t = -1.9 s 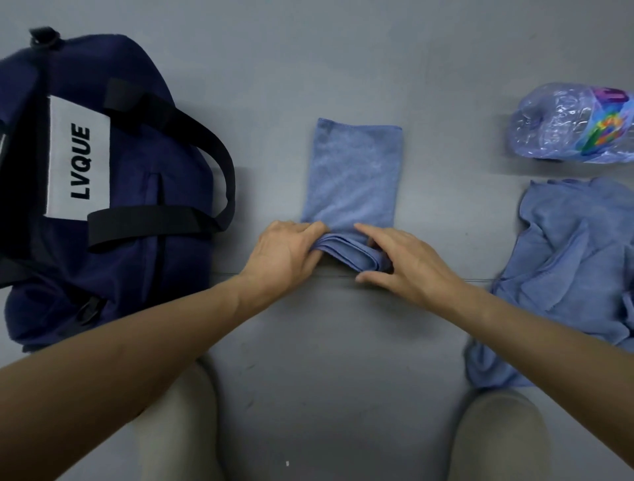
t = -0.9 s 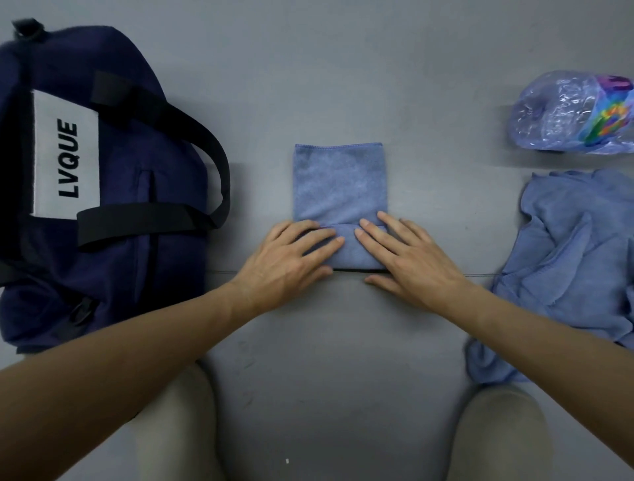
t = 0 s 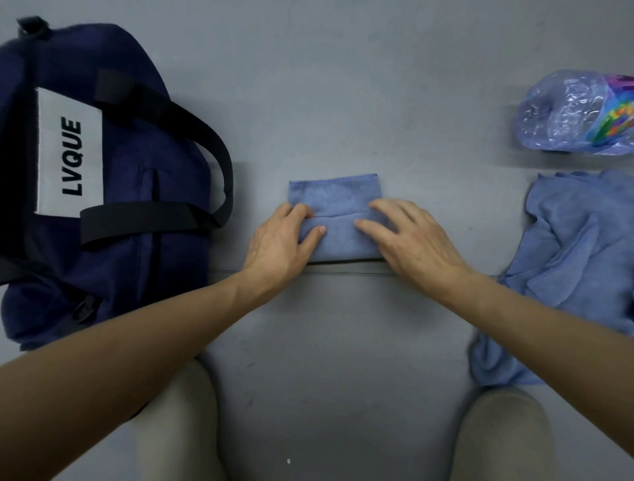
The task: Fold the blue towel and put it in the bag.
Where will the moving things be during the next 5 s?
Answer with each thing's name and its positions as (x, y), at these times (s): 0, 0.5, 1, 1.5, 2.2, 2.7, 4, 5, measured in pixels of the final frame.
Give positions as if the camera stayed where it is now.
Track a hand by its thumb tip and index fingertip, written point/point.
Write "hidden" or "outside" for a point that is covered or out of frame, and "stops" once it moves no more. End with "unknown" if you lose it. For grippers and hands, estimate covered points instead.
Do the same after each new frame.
blue towel: (337, 218) (339, 211) (336, 241) (333, 229) (234, 160) outside outside (47, 145)
navy duffel bag: (101, 184) (101, 184) (101, 184) (101, 184) (101, 184) (101, 184) (112, 211) (149, 213)
left hand: (319, 223)/(309, 218) (315, 235)/(318, 215) (317, 218)/(278, 225) (336, 231)/(324, 193) (244, 175)/(228, 109) outside outside outside
right hand: (381, 238)/(365, 217) (369, 240)/(359, 213) (353, 245)/(349, 210) (342, 240)/(337, 202) (247, 214)/(224, 120) outside outside (88, 190)/(30, 136)

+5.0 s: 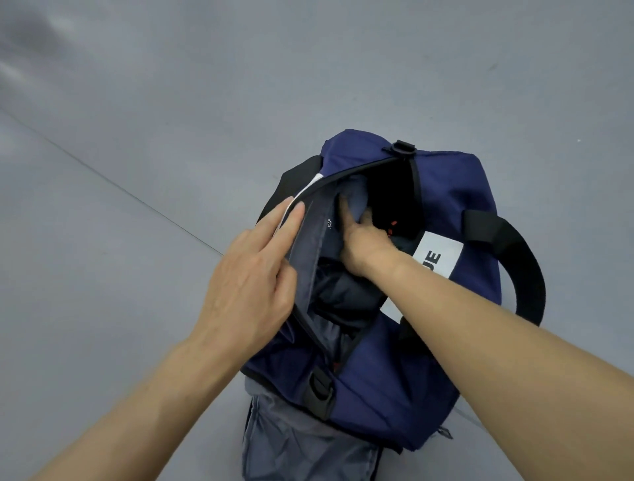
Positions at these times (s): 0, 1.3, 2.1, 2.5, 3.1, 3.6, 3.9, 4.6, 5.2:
navy duffel bag: (376, 288) (345, 269) stops
left hand: (279, 261)/(297, 204) outside outside outside unknown

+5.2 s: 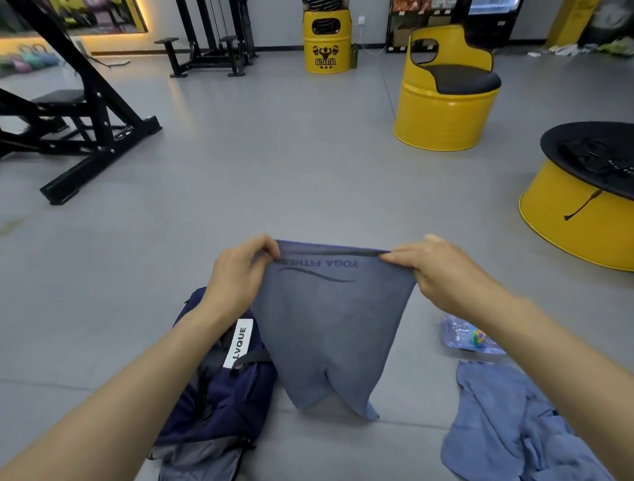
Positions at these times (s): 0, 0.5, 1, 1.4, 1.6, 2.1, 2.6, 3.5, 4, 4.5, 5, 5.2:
blue towel: (332, 317) (361, 168) (356, 260) (358, 340) (357, 362) (358, 370) (355, 356) (358, 355) (360, 400) (354, 417) (353, 425) (353, 426)
left hand: (262, 257)/(277, 258) (296, 50)/(303, 46) (294, 266)/(302, 266) (307, 411)/(310, 407) (307, 450)/(310, 445) (359, 306)/(360, 288) (342, 290)/(343, 280) (327, 280)/(331, 275) (305, 368)/(317, 367) (296, 461)/(309, 460) (326, 398)/(333, 385) (322, 380)/(334, 372)
right hand: (418, 258)/(381, 261) (479, 83)/(447, 68) (426, 281)/(418, 271) (404, 425)/(401, 424) (400, 462)/(398, 456) (389, 313)/(382, 301) (393, 298)/(394, 285) (399, 293)/(396, 283) (419, 373)/(409, 362) (416, 474)/(411, 471) (392, 408)/(386, 396) (388, 386)/(380, 373)

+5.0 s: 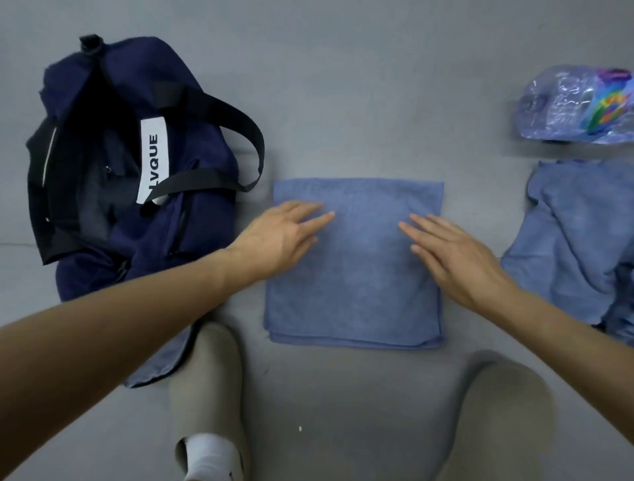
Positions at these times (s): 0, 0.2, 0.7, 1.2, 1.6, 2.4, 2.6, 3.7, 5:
blue towel: (355, 263) (354, 262) (354, 237) (355, 235) (355, 233) (354, 220) (354, 230) (366, 193) (356, 184)
left hand: (312, 235)/(323, 216) (307, 210)/(325, 197) (294, 184)/(309, 164) (289, 161)/(299, 161) (291, 168)/(300, 160) (263, 264)/(280, 243) (271, 271)/(284, 262) (325, 270)/(342, 252) (332, 218)/(329, 213)
right hand: (417, 244)/(408, 226) (411, 210)/(399, 192) (420, 189)/(411, 168) (435, 180)/(423, 164) (444, 186)/(427, 165) (446, 273)/(426, 257) (419, 273)/(412, 268) (389, 272)/(378, 251) (394, 231)/(382, 217)

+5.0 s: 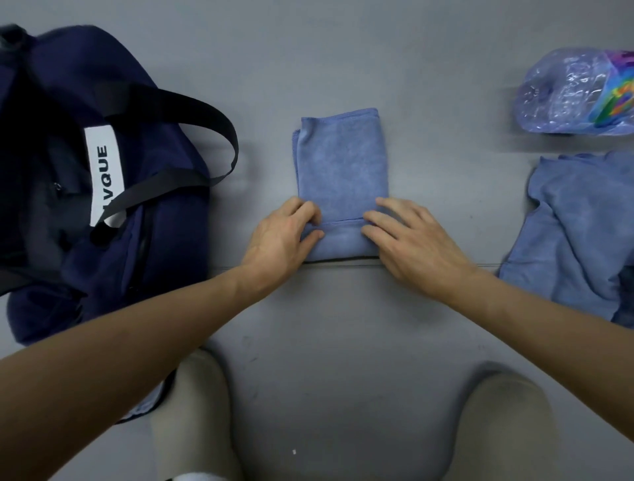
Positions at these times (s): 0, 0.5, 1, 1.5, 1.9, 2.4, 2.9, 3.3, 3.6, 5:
blue towel: (342, 186) (340, 183) (342, 188) (341, 201) (340, 200) (331, 214) (337, 209) (328, 205) (311, 191) (28, 180)
navy duffel bag: (99, 186) (99, 186) (99, 186) (99, 186) (99, 186) (99, 186) (99, 186) (99, 186) (99, 186) (150, 208)
left hand: (317, 229)/(313, 224) (320, 267)/(323, 227) (316, 229)/(316, 230) (315, 233)/(324, 199) (320, 262)/(328, 217) (311, 227)/(317, 179) (312, 215)/(323, 194) (302, 225)/(314, 173) (292, 179)/(243, 145) outside
right hand: (385, 241)/(372, 226) (377, 262)/(361, 212) (373, 235)/(367, 226) (394, 239)/(356, 214) (372, 252)/(357, 211) (368, 233)/(343, 199) (359, 243)/(351, 189) (356, 245)/(338, 189) (326, 206)/(321, 164) (59, 196)/(5, 142)

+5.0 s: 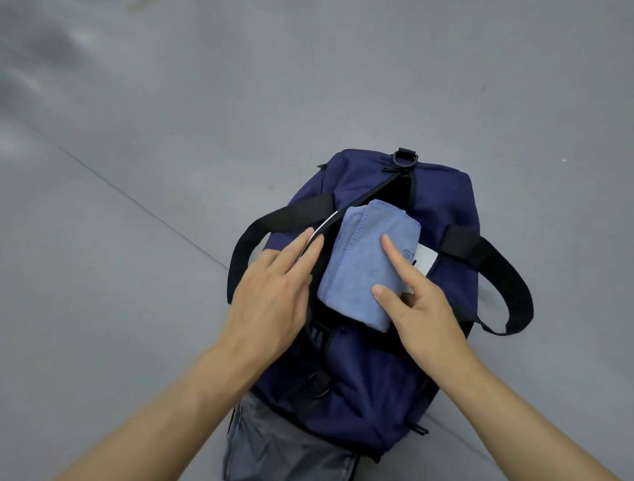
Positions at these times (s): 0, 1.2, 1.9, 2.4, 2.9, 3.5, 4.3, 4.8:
blue towel: (368, 263) (328, 218) (318, 229) hidden hidden hidden hidden hidden
navy duffel bag: (371, 298) (355, 297) (357, 293) (357, 295) (344, 277) stops
left hand: (299, 277)/(315, 241) (252, 246)/(288, 187) (242, 243)/(279, 184) (333, 253)/(336, 202) outside outside unknown
right hand: (375, 284)/(382, 233) (295, 240)/(305, 201) (295, 262)/(312, 217) (351, 281)/(374, 214) outside outside unknown

